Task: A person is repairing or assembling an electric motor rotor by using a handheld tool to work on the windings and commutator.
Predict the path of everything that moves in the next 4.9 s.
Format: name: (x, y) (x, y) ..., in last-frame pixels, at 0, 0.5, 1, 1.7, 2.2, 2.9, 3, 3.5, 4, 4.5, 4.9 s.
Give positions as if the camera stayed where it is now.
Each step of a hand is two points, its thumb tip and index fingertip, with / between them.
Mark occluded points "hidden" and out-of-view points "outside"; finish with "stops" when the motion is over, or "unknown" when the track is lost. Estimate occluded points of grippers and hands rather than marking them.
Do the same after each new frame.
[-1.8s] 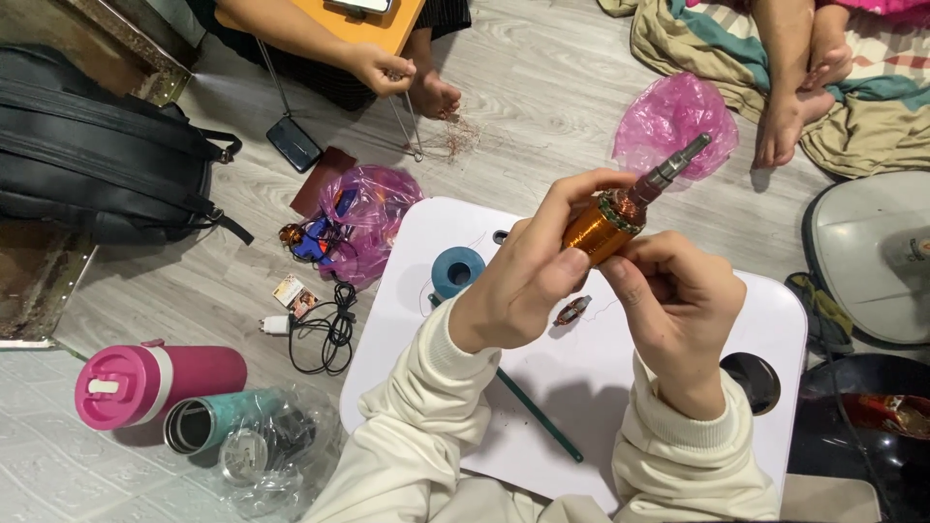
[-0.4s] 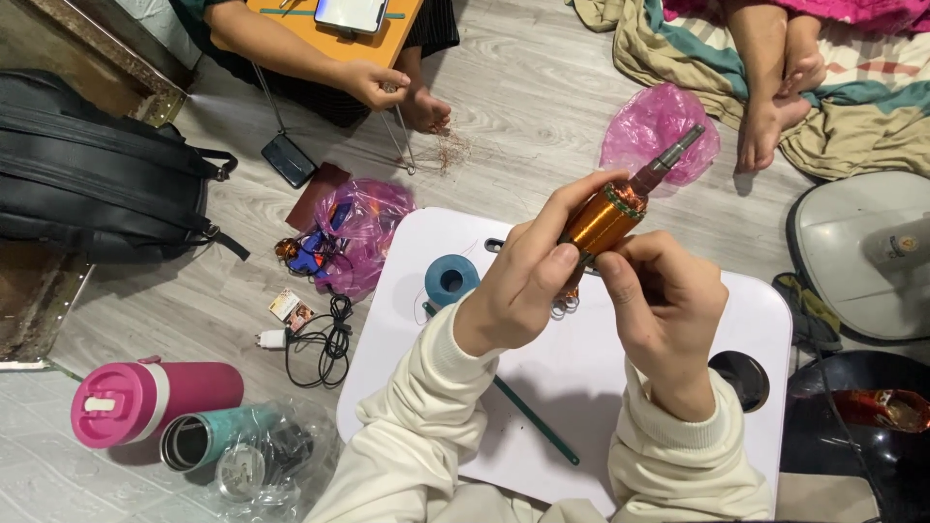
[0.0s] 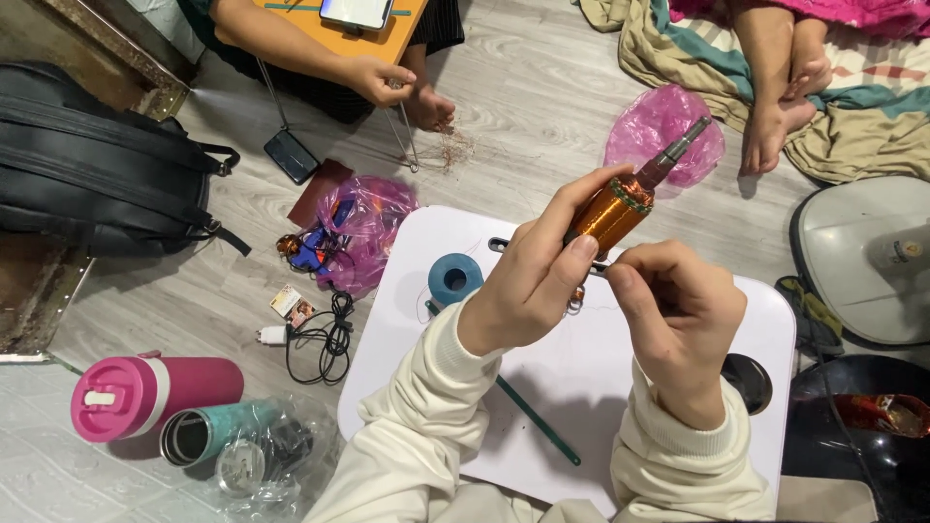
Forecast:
copper-wound motor rotor: (612, 212) (613, 213) (613, 213) (608, 223) (632, 206) (619, 212) (627, 212) (623, 214) (610, 219) (598, 221) (592, 251)
left hand: (593, 235)/(624, 170) (585, 237)/(621, 169) (604, 249)/(626, 169) (580, 239)/(622, 186) (600, 221)/(630, 177) (589, 220)/(628, 159) (592, 221)/(635, 163) (611, 240)/(636, 168) (607, 246)/(629, 180) (579, 253)/(609, 190) (570, 283)/(616, 229)
right hand: (618, 264)/(622, 283) (614, 255)/(622, 274) (618, 250)/(625, 271) (614, 258)/(623, 280) (624, 241)/(634, 269) (617, 248)/(626, 269) (619, 251)/(625, 273) (622, 251)/(630, 276) (618, 254)/(625, 285) (618, 262)/(618, 291) (597, 292)/(603, 331)

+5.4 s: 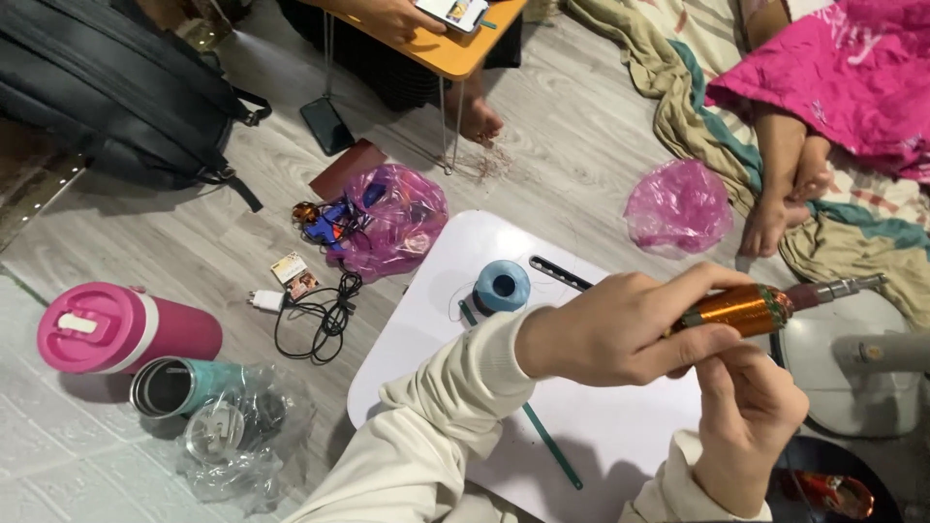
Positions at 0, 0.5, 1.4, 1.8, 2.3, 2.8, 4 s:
copper-wound motor rotor: (743, 311) (732, 281) (760, 280) (757, 284) (754, 292) (742, 288) (757, 303)
left hand: (727, 333)/(752, 293) (729, 309)/(737, 260) (733, 288)/(769, 246) (749, 305)/(767, 252) (740, 308)/(771, 259) (733, 297)/(747, 266) (741, 333)/(780, 262)
right hand: (707, 350)/(697, 373) (722, 314)/(710, 334) (733, 311)/(722, 324) (736, 316)/(724, 338) (719, 320)/(713, 341) (719, 316)/(710, 337) (735, 328)/(721, 360)

